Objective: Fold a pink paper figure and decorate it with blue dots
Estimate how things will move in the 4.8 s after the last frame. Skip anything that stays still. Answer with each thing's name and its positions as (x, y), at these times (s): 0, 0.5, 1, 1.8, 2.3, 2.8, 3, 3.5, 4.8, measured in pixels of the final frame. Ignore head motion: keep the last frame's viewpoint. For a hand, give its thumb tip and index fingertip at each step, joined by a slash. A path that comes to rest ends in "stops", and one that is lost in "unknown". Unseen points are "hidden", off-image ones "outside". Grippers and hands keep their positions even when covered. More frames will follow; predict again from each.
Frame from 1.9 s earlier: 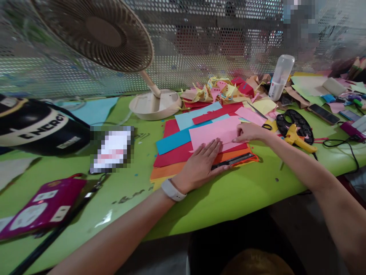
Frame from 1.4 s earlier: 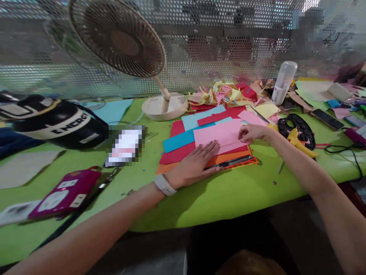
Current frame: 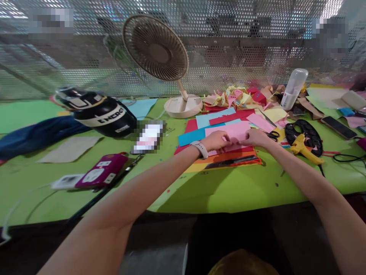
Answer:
folded pink paper figure: (233, 137) (234, 138) (232, 139) (229, 138) stops
left hand: (237, 145)/(232, 143) (236, 146)/(233, 145) (231, 148)/(223, 147) (210, 150)/(199, 150) (209, 152)/(199, 149) (209, 151)/(200, 149) (208, 152)/(200, 149) (212, 142)/(207, 140) (219, 141)/(219, 143)
right hand: (238, 144)/(246, 141) (238, 143)/(246, 141) (238, 143)/(247, 141) (246, 143)/(252, 143) (253, 142)/(256, 143) (248, 134)/(250, 134) (239, 143)/(238, 140) (238, 142)/(239, 143) (238, 139)/(239, 141)

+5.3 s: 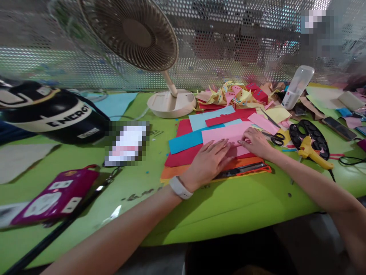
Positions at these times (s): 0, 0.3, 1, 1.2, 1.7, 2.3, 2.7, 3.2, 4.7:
left hand: (230, 158)/(232, 146) (236, 168)/(233, 144) (236, 164)/(230, 143) (236, 164)/(230, 143) (235, 165)/(230, 144) (235, 165)/(229, 144) (233, 165)/(231, 144) (234, 166)/(230, 145) (210, 148)/(208, 150)
right hand: (239, 142)/(241, 142) (239, 141)/(242, 142) (237, 149)/(238, 146) (238, 150)/(237, 144) (243, 145)/(241, 146) (242, 139)/(248, 141) (251, 134)/(255, 138) (236, 157)/(235, 142) (239, 161)/(234, 142)

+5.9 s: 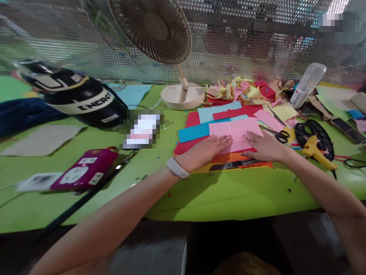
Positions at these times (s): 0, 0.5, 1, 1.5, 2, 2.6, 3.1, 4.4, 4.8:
left hand: (214, 147)/(233, 143) (189, 157)/(219, 144) (188, 159)/(211, 146) (232, 134)/(225, 139) (249, 140)/(234, 144) (241, 146)/(229, 146) (212, 152)/(198, 151) (242, 158)/(237, 138) (241, 158)/(239, 138)
right hand: (241, 154)/(242, 137) (242, 152)/(248, 136) (242, 150)/(247, 135) (242, 151)/(246, 137) (241, 151)/(247, 136) (242, 150)/(247, 136) (242, 150)/(247, 135) (235, 142)/(247, 143) (253, 143)/(262, 141)

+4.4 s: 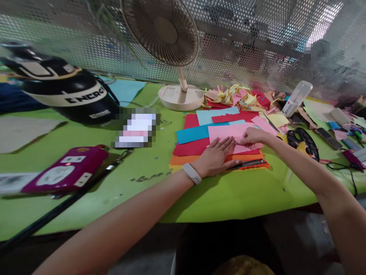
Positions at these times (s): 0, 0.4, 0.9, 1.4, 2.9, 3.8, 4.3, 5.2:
left hand: (241, 160)/(235, 142) (240, 160)/(237, 142) (237, 151)/(235, 132) (226, 129)/(225, 138) (230, 136)/(226, 145) (237, 147)/(241, 150) (235, 145)/(238, 149) (233, 143)/(235, 151)
right hand: (233, 146)/(244, 146) (249, 147)/(258, 145) (244, 142)/(246, 140) (232, 140)/(239, 144) (232, 157)/(226, 158) (232, 151)/(231, 144) (233, 148)/(232, 141) (234, 146)/(230, 138)

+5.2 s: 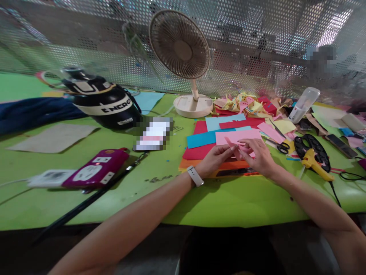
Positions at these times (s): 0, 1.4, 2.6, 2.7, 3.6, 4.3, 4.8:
left hand: (238, 148)/(240, 156) (235, 143)/(240, 147) (238, 143)/(242, 150) (237, 143)/(241, 149) (242, 153)/(242, 150) stops
right hand: (240, 151)/(236, 143) (241, 144)/(242, 143) (240, 145)/(242, 145) (242, 143)/(243, 144) (243, 142)/(246, 148) (242, 143)/(246, 149) (245, 141)/(245, 148)

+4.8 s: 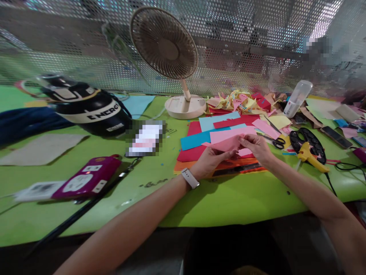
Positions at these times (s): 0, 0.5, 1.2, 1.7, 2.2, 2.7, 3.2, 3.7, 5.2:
folded pink paper figure: (229, 144) (232, 142) (227, 144) (228, 141) (230, 144) (229, 150) (231, 146) (233, 141) (226, 134)
black-handled scissors: (277, 142) (277, 142) (277, 142) (277, 142) (277, 142) (277, 142) (277, 142) (277, 142) (264, 134)
right hand: (238, 138)/(239, 146) (253, 121)/(249, 129) (233, 142)/(239, 148) (237, 138)/(241, 144) (242, 128)/(244, 143) (237, 145)/(236, 146) (237, 140)/(238, 146) (238, 140)/(241, 141) (267, 141)/(271, 138)

